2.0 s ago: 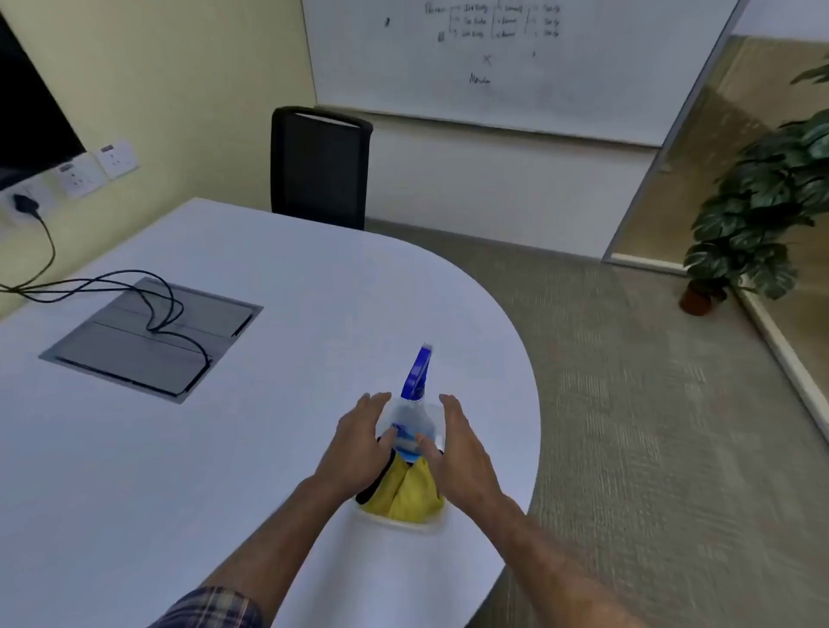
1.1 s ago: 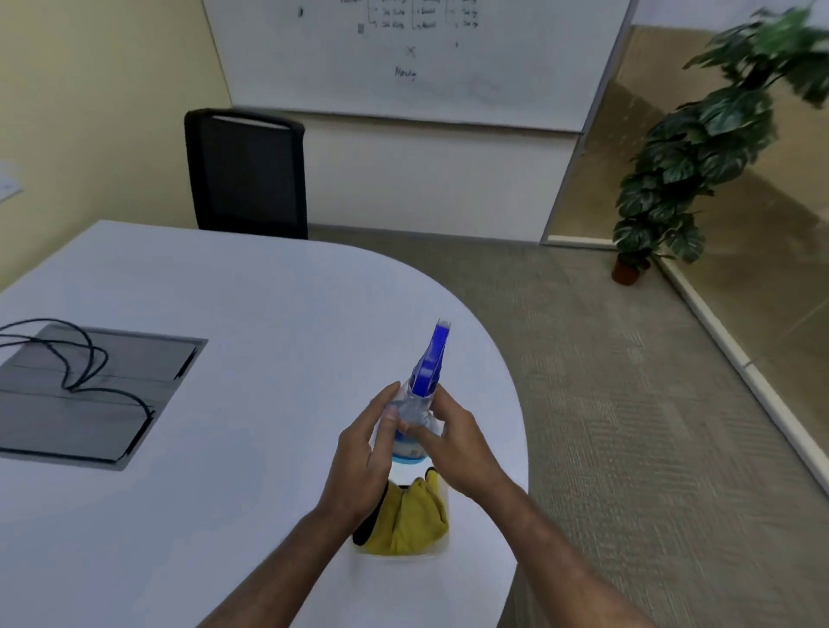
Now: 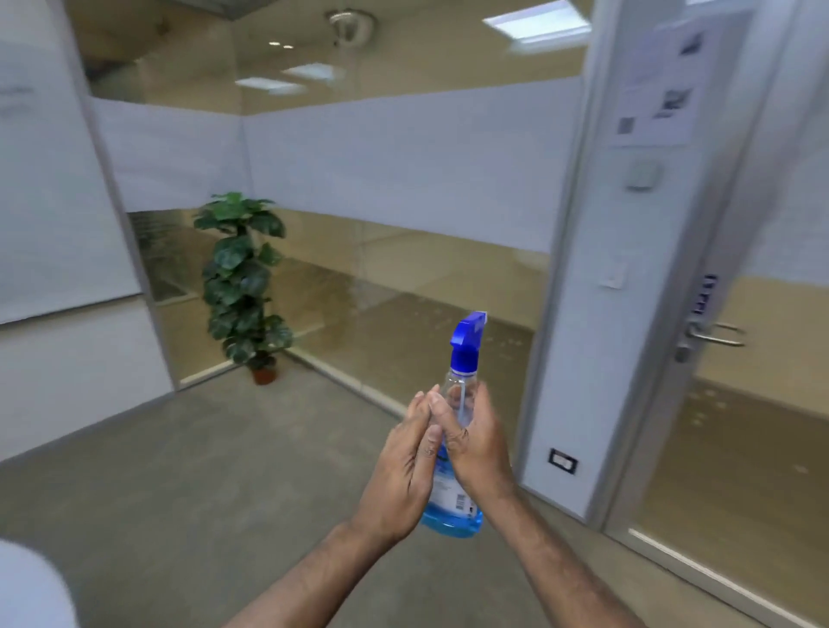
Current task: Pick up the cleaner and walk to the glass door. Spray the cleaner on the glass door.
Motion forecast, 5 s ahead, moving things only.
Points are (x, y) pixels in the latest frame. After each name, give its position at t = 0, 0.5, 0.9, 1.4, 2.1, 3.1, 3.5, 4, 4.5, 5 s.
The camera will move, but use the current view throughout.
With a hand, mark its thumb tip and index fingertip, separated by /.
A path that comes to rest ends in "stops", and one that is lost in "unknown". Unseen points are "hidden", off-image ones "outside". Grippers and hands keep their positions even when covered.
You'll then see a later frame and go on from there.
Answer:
spray bottle with blue nozzle: (459, 427) (723, 388) outside outside outside outside outside outside outside outside
left hand: (435, 426)/(442, 388) (700, 381)/(707, 348) outside outside outside outside outside outside stops
right hand: (432, 396)/(443, 398) (704, 347)/(717, 354) outside outside outside outside outside outside outside outside

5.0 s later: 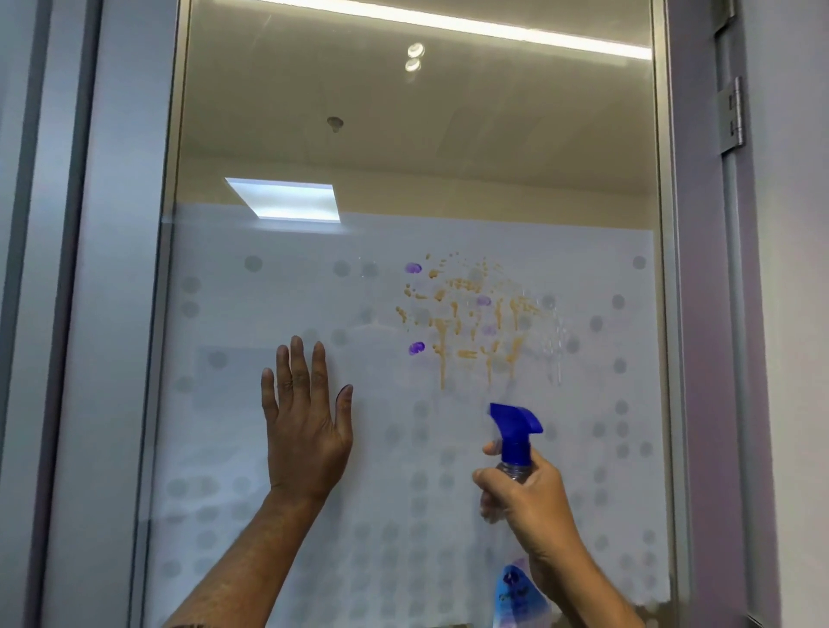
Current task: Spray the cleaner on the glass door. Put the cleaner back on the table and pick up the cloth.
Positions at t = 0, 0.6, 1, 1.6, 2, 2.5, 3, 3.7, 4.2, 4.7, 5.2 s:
spray bottle with blue nozzle: (518, 537) (532, 576) outside hidden hidden hidden hidden hidden hidden hidden hidden
left hand: (340, 387)/(308, 345) (350, 410)/(332, 368) outside unknown
right hand: (478, 478)/(483, 453) (504, 481)/(521, 447) (519, 515)/(545, 472) unknown

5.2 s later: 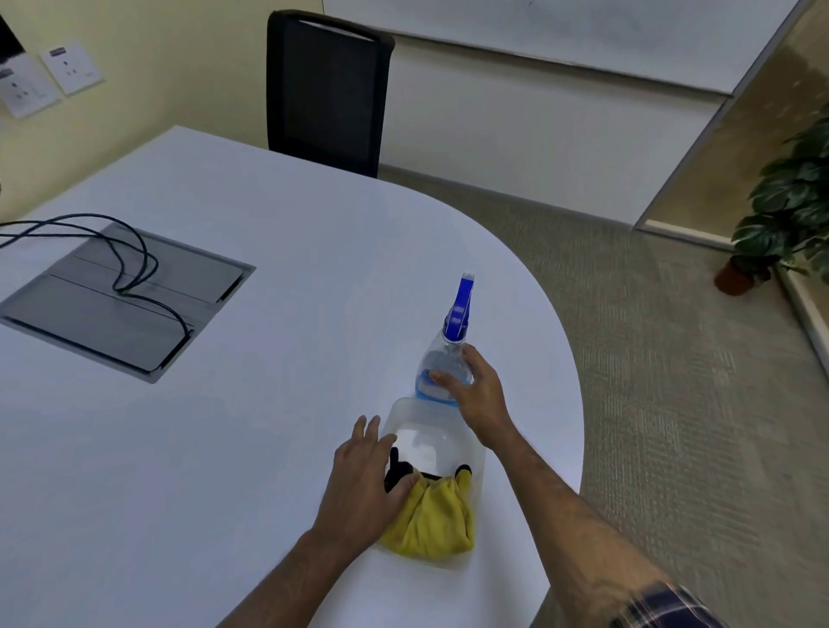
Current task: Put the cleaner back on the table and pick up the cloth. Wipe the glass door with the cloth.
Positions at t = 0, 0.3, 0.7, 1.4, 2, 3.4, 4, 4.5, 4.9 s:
left hand: (415, 466)/(396, 429) (421, 474)/(396, 444) (411, 473)/(398, 466) (391, 473)/(390, 457) (404, 471)/(393, 453) outside unknown
right hand: (433, 371)/(453, 347) (436, 373)/(462, 344) (420, 484)/(425, 442) (420, 522)/(435, 474) (422, 500)/(425, 470) outside unknown

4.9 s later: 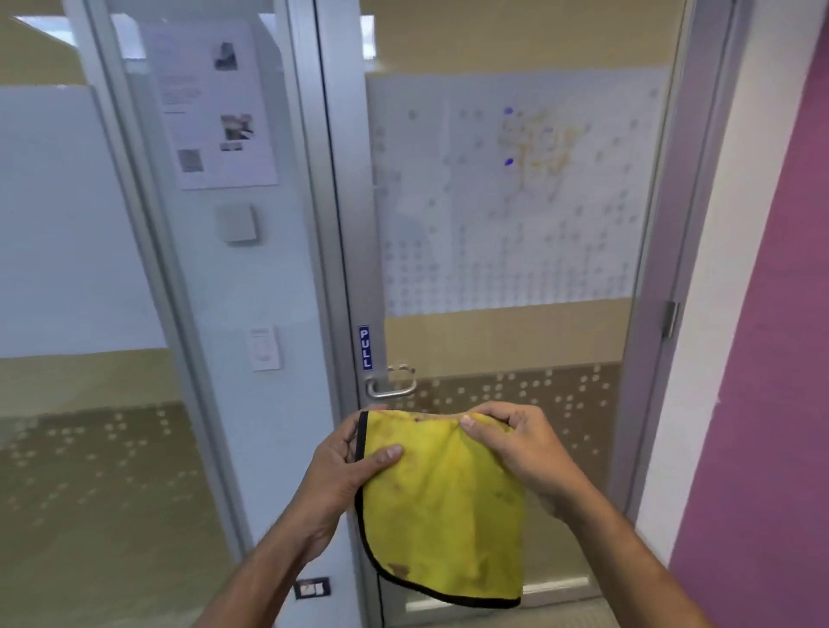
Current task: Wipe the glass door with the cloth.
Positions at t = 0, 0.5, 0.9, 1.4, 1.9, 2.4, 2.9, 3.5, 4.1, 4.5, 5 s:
yellow cloth with black trim: (440, 508) (552, 364) (548, 302) (554, 236) (573, 209) (581, 204) (581, 201) (511, 181) (584, 144) (504, 145) (595, 165)
left hand: (403, 449)/(392, 416) (526, 315)/(521, 318) (522, 241)/(525, 254) (533, 201)/(527, 214) (543, 193)/(535, 203) (547, 181)/(535, 198) (457, 165)/(439, 142) (451, 165)/(438, 143) (454, 166)/(437, 144) (445, 167)/(434, 145) (454, 169)/(435, 144)
right hand: (462, 420)/(460, 429) (573, 317)/(568, 323) (579, 289)/(590, 267) (589, 213)/(593, 207) (533, 212)/(579, 194) (554, 227)/(582, 186) (549, 203)/(576, 171) (487, 205)/(495, 155) (548, 142)/(573, 105) (481, 170)/(479, 129) (565, 170)/(586, 145)

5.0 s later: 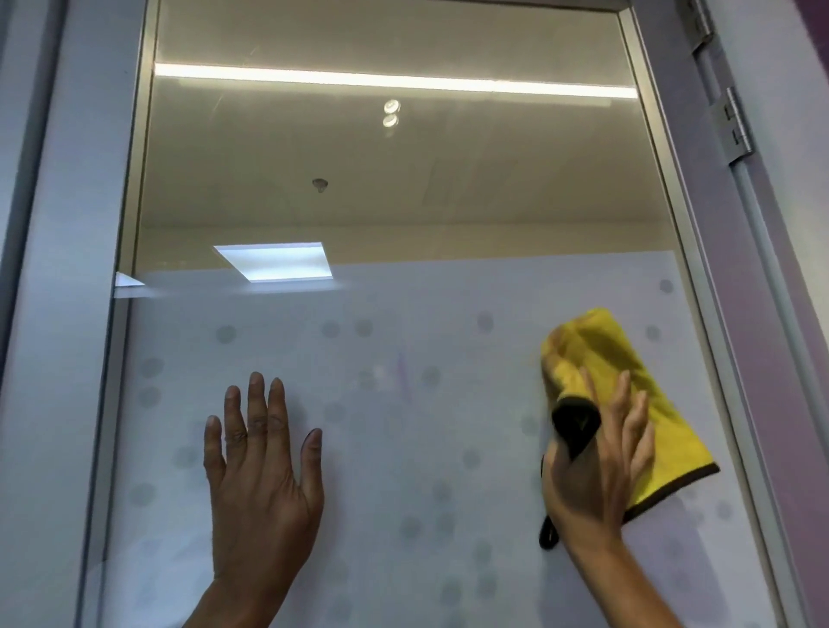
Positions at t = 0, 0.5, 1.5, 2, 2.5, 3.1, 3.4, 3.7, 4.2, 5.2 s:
yellow cloth with black trim: (622, 414) (413, 360) (560, 355) (393, 464) (636, 582) (464, 316) (385, 413) (467, 536) (505, 329) (661, 487)
left hand: (308, 436)/(267, 386) (295, 436)/(265, 387) (300, 434)/(264, 385) (280, 441)/(254, 392) (289, 434)/(260, 389) (280, 433)/(250, 387) (249, 438)/(224, 391) (256, 434)/(234, 390) (265, 437)/(240, 391) (379, 496)/(385, 463)
right hand: (557, 425)/(586, 373) (369, 420)/(352, 335) (488, 371)/(506, 292) (346, 550)/(330, 438) (554, 573)/(592, 514) (413, 356)/(411, 286) (350, 483)/(328, 401) (424, 593)/(411, 503) (434, 346)/(447, 279) (612, 502)/(605, 465)

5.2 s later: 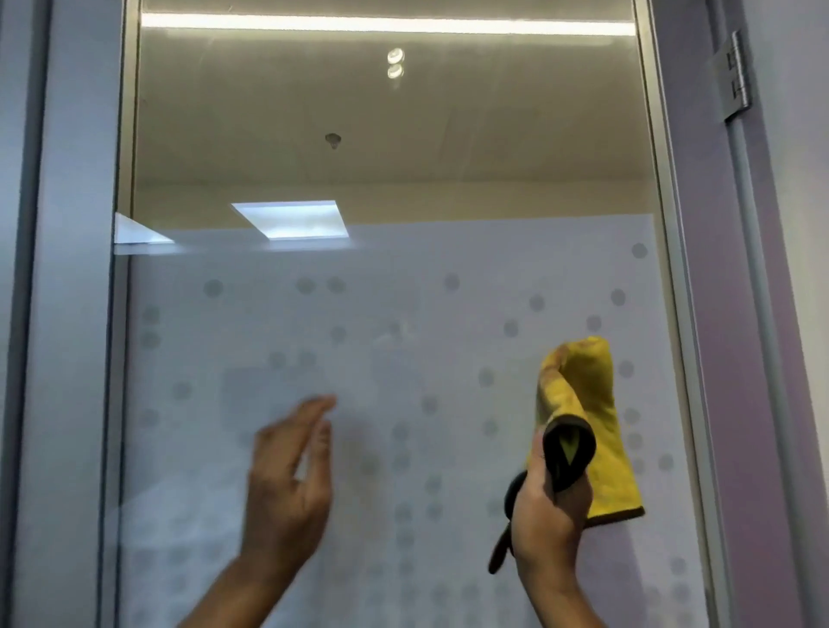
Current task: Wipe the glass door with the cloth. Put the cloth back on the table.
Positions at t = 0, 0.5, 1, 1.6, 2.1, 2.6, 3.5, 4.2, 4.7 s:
yellow cloth with black trim: (586, 434) (506, 558) outside hidden hidden hidden hidden hidden hidden
left hand: (325, 426)/(338, 401) (484, 543)/(474, 506) outside unknown

